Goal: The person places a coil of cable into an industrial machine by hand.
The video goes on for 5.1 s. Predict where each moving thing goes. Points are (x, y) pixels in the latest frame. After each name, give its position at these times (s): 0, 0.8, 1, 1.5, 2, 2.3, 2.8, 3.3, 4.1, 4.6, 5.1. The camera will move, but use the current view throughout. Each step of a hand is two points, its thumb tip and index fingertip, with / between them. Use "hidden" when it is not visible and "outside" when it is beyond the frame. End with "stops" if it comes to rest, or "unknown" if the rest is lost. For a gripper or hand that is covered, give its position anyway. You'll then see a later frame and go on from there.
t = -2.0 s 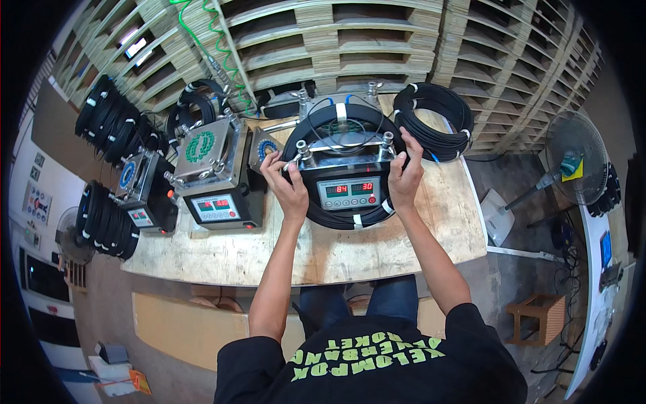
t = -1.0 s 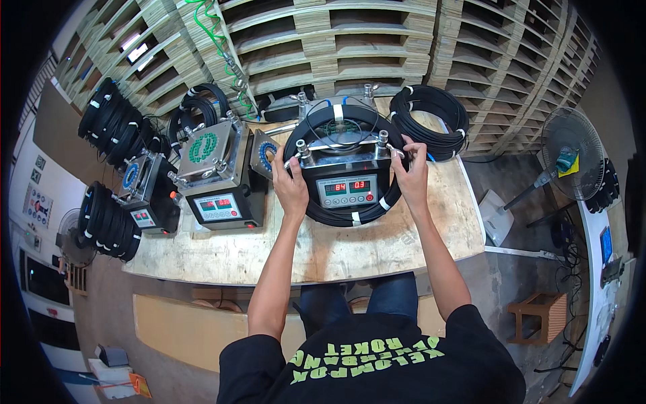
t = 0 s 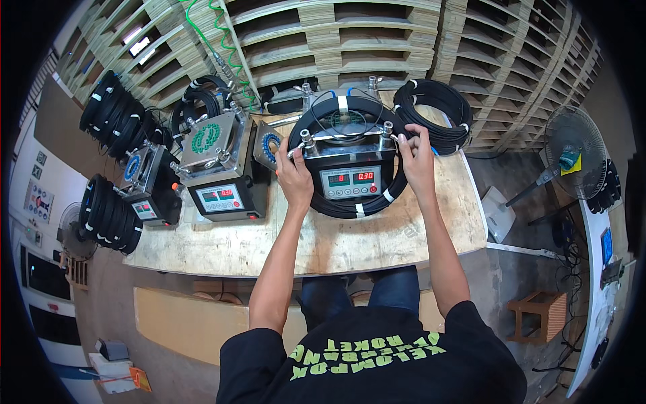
left hand: (298, 148)/(288, 136) (298, 147)/(288, 132) (299, 148)/(289, 133) (298, 147)/(289, 132) (297, 148)/(289, 132) (299, 147)/(290, 131) (299, 147)/(290, 130) (299, 152)/(295, 150) (284, 98)/(294, 106) (298, 86)/(302, 93) (298, 81)/(289, 82)
right hand: (405, 136)/(408, 130) (370, 191)/(367, 157) (369, 190)/(365, 156) (376, 180)/(378, 152) (412, 132)/(404, 142) (415, 135)/(407, 146) (415, 137)/(408, 149) (399, 138)/(403, 138) (399, 96)/(398, 99) (378, 78)/(377, 88) (370, 77)/(377, 73)

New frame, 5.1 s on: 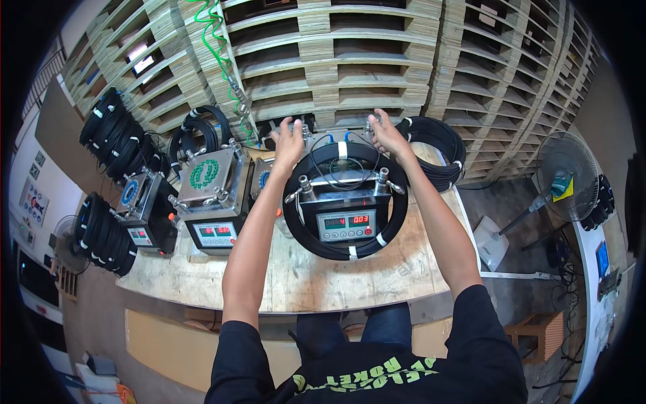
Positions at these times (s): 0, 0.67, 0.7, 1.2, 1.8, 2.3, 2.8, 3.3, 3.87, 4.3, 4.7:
left hand: (301, 121)/(292, 120) (301, 124)/(298, 125) (300, 125)/(296, 124) (308, 130)/(304, 123) (303, 134)/(301, 124) (302, 135)/(297, 122) (307, 133)/(303, 127) (308, 134)/(305, 127) (308, 137)/(307, 121) (308, 135)/(308, 128) (307, 135)/(305, 127)
right hand: (371, 118)/(378, 113) (389, 116)/(383, 116) (389, 116)/(383, 116) (379, 120)/(381, 113) (380, 124)/(378, 119) (379, 126)/(376, 120) (382, 125)/(378, 118) (387, 125)/(384, 117) (383, 120)/(384, 116) stops

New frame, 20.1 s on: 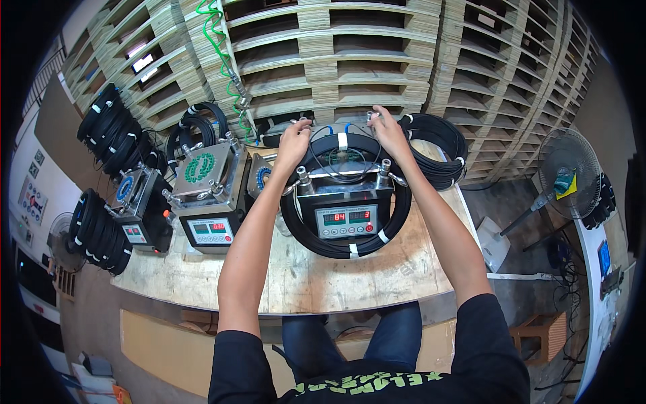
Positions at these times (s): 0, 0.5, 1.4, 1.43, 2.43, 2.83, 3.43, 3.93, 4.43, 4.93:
left hand: (304, 130)/(307, 122) (304, 124)/(309, 120) (302, 117)/(310, 121) (302, 117)/(309, 121) (302, 120)/(306, 122) (302, 121)/(306, 122) (309, 126)/(307, 121) (307, 125)/(307, 123) (306, 123)/(307, 124) (314, 122)/(311, 119)

